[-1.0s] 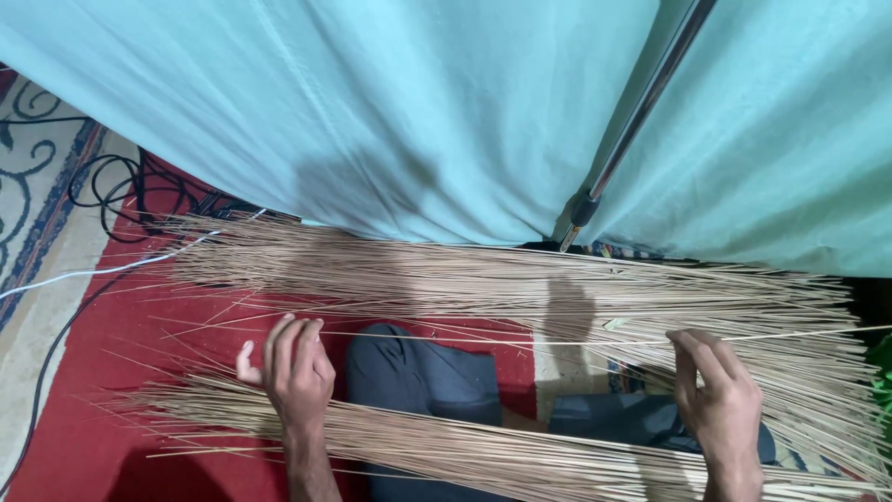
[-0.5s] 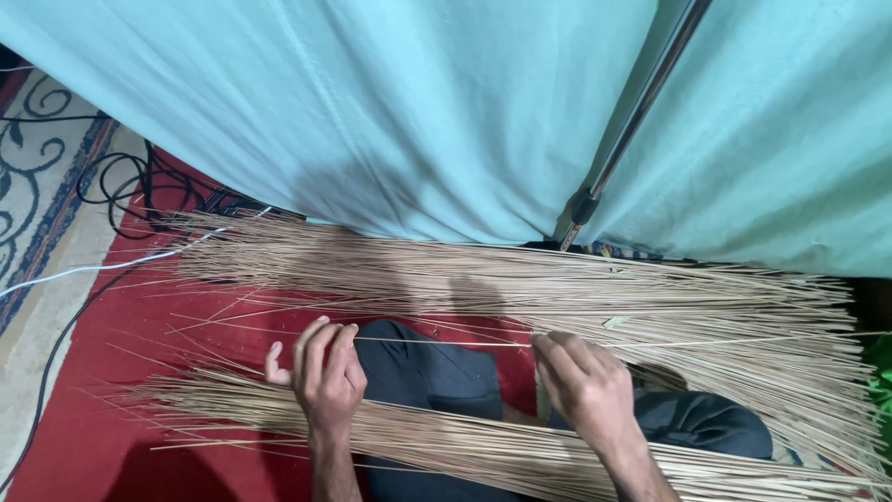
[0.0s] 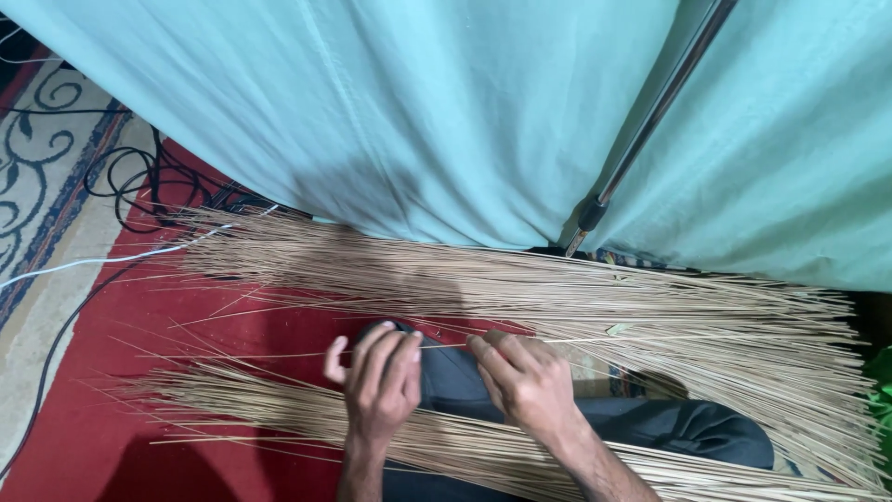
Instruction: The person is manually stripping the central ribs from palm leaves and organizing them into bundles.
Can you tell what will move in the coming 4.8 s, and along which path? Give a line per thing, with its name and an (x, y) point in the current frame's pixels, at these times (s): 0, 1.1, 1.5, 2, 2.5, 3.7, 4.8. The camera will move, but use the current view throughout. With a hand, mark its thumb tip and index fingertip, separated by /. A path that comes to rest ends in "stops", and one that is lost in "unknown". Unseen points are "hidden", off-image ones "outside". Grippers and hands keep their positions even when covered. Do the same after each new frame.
single thin palm rib: (495, 344) (505, 351) (507, 356) (512, 340) (502, 353) (440, 347) (397, 345)
left hand: (413, 342)/(416, 336) (471, 353)/(473, 346) (485, 355)/(487, 354) (438, 341)/(436, 334) (507, 353)/(508, 348) (493, 347)/(494, 347) (478, 340)/(480, 337)
right hand: (482, 356)/(475, 338) (524, 360)/(517, 345) (524, 365)/(516, 351) (568, 343)/(567, 334) (530, 366)/(520, 347) (557, 365)/(553, 345) (600, 345)/(598, 330)

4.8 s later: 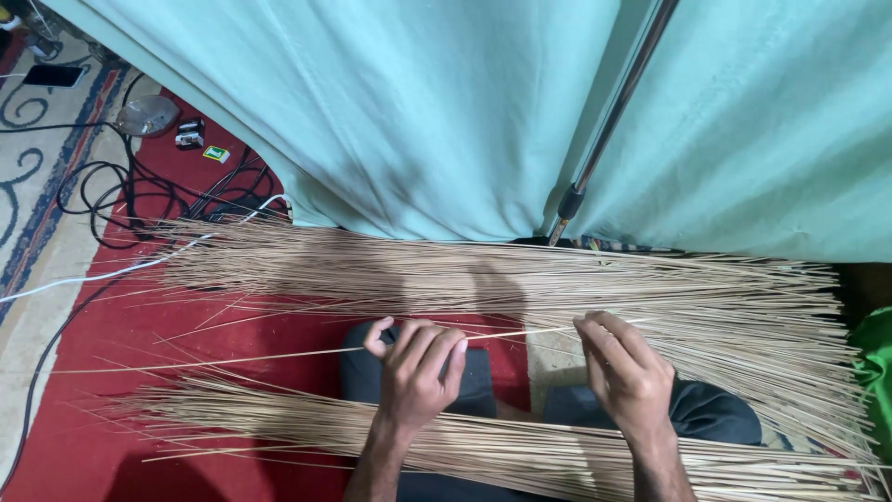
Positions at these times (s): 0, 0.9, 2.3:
single thin palm rib: (383, 347) (360, 348) (367, 348)
left hand: (463, 338)/(465, 334) (488, 343)/(488, 339) (484, 344)/(478, 340)
right hand: (585, 336)/(583, 321) (570, 350)/(564, 334) (585, 343)/(580, 333)

